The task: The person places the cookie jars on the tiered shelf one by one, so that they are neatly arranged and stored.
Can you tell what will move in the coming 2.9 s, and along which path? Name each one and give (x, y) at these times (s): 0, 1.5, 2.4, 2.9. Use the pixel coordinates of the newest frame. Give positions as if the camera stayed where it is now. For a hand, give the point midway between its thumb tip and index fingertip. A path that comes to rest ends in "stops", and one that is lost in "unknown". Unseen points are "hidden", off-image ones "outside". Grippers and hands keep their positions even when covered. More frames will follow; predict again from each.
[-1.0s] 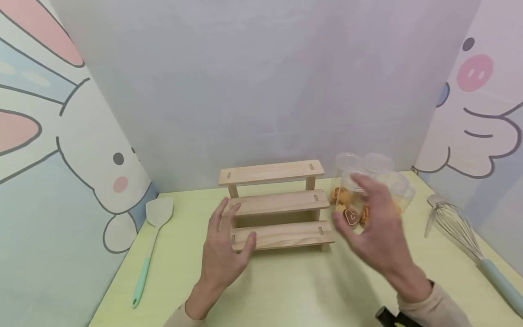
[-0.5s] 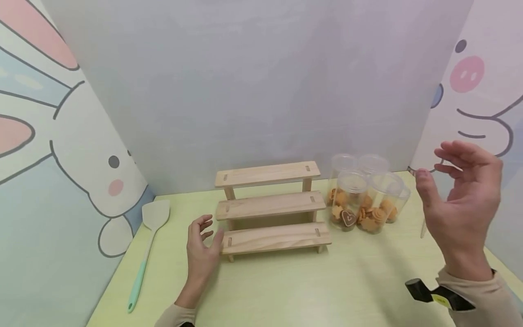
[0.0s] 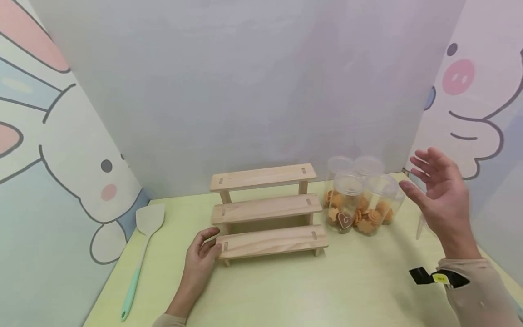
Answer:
small clear jar of orange cookies: (391, 204) (392, 205) (413, 188) (420, 154)
right hand: (420, 170) (395, 207) (422, 190) (425, 153)

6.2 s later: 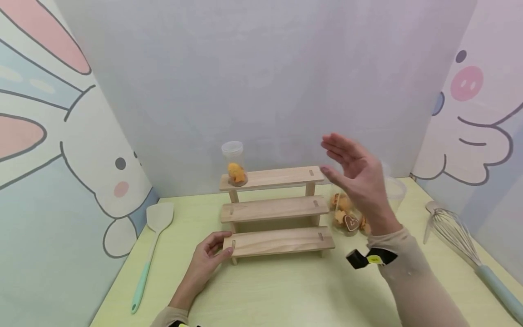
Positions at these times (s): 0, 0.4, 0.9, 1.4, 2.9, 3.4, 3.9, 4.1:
tall clear jar of orange flower cookies: (387, 202) (387, 202) (387, 202) (387, 202) (390, 206) (409, 190) (407, 164) (396, 154)
right hand: (330, 154) (394, 164) (423, 189) (404, 208) (390, 217) (407, 203) (406, 177) (393, 168)

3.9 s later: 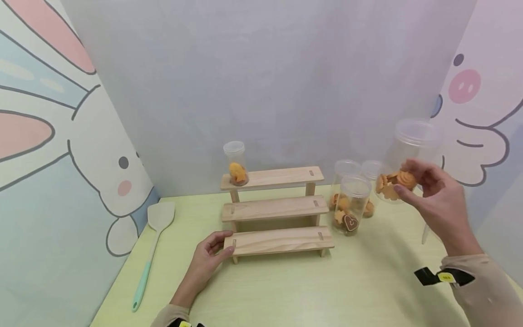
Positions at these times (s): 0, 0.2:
tall clear jar of orange flower cookies: (405, 162) (395, 152)
right hand: (405, 177) (392, 168)

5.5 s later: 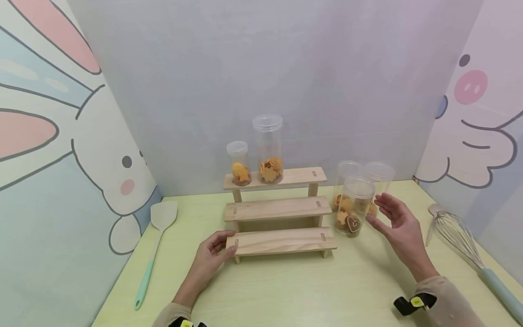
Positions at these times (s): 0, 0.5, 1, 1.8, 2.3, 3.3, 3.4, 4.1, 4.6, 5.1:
tall clear jar with chocolate heart cookie: (354, 208) (354, 208) (354, 208) (354, 208) (360, 200) (369, 172) (368, 167) (331, 145) (312, 144) (305, 146)
right hand: (379, 209) (371, 217) (361, 218) (356, 218) (360, 213) (366, 185) (365, 180) (330, 158) (312, 155) (308, 155)

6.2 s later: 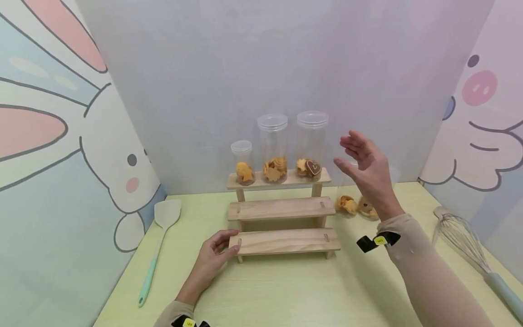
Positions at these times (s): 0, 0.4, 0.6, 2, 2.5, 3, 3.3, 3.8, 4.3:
tall clear jar of brown and orange cookies: (376, 193) (376, 193) (376, 193) (376, 193) (376, 193) (376, 190) (378, 191) (388, 183) (400, 169)
right hand: (344, 146) (385, 151) (399, 155) (400, 190) (384, 201) (379, 202) (381, 202) (391, 196) (400, 184)

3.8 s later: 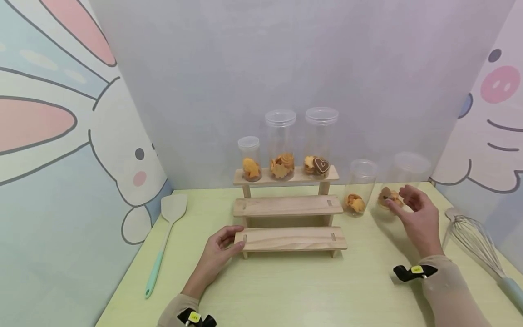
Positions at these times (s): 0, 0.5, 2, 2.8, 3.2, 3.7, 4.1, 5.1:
tall clear jar of brown and orange cookies: (401, 183) (417, 167) (315, 165) (259, 177) (253, 181) (250, 182) stops
right hand: (401, 196) (412, 183) (313, 184) (262, 193) (254, 195) (253, 196) (252, 195) (277, 185)

